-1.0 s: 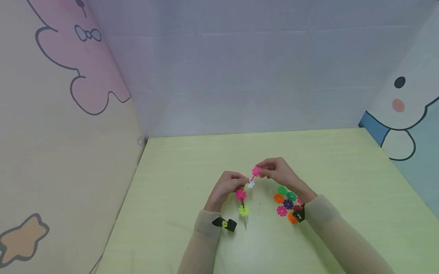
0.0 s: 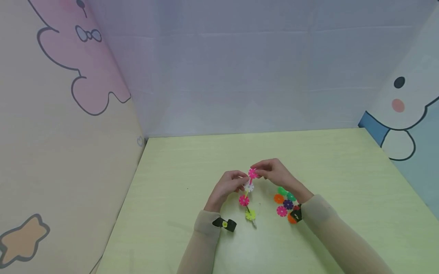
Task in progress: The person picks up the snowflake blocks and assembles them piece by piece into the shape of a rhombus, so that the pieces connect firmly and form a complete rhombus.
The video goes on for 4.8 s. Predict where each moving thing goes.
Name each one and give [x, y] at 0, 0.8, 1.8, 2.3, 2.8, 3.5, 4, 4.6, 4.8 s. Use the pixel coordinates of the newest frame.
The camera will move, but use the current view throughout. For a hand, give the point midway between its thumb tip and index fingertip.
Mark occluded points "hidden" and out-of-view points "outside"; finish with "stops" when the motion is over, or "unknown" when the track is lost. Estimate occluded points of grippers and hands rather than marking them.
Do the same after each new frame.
light green snowflake block: [282, 191] [282, 191] [281, 189] [282, 190] [283, 189] [273, 179] [264, 181] [255, 180] [254, 180]
right hand: [252, 170] [249, 171] [277, 188] [280, 190] [281, 188] [272, 180] [263, 181] [255, 183] [254, 182]

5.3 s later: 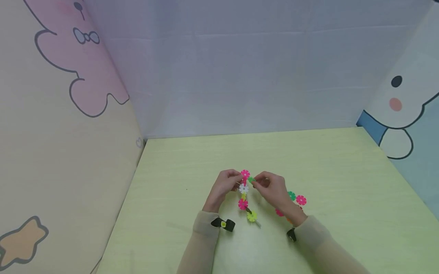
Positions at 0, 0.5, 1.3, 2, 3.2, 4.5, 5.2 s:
light green snowflake block: [251, 180] [251, 180] [249, 181] [248, 182] [246, 182] [242, 179] [240, 177]
left hand: [242, 177] [243, 177] [242, 179] [241, 180] [239, 180] [237, 176] [233, 175]
right hand: [251, 182] [250, 183] [248, 185] [249, 186] [246, 185] [243, 180] [269, 180]

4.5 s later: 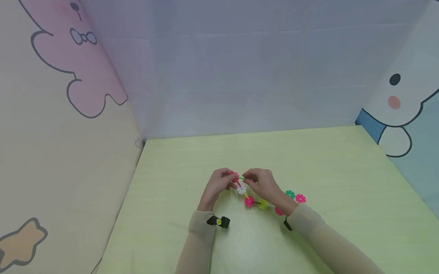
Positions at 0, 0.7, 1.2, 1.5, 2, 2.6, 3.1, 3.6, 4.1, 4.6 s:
teal green snowflake block: [290, 195] [290, 194] [289, 194] [290, 194] [290, 192] [270, 181] [251, 183] stops
right hand: [242, 179] [268, 180] [284, 193] [289, 196] [288, 193] [269, 180] [251, 182] stops

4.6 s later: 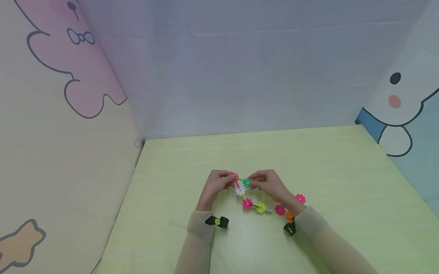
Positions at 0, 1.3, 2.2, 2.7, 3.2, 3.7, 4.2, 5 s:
light green snowflake block: [241, 180] [241, 180] hidden hidden [233, 186] stops
teal green snowflake block: [247, 183] [247, 182] [242, 183] [240, 185] [238, 184] stops
right hand: [247, 181] [246, 180] [243, 180] [240, 181] [253, 178] [276, 183] [295, 197] [298, 201]

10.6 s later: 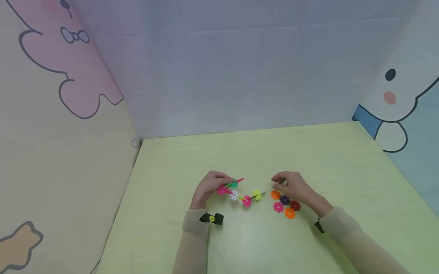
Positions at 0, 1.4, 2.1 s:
orange snowflake block: [276, 195] [274, 184] [259, 177]
right hand: [271, 185] [273, 182] [258, 175]

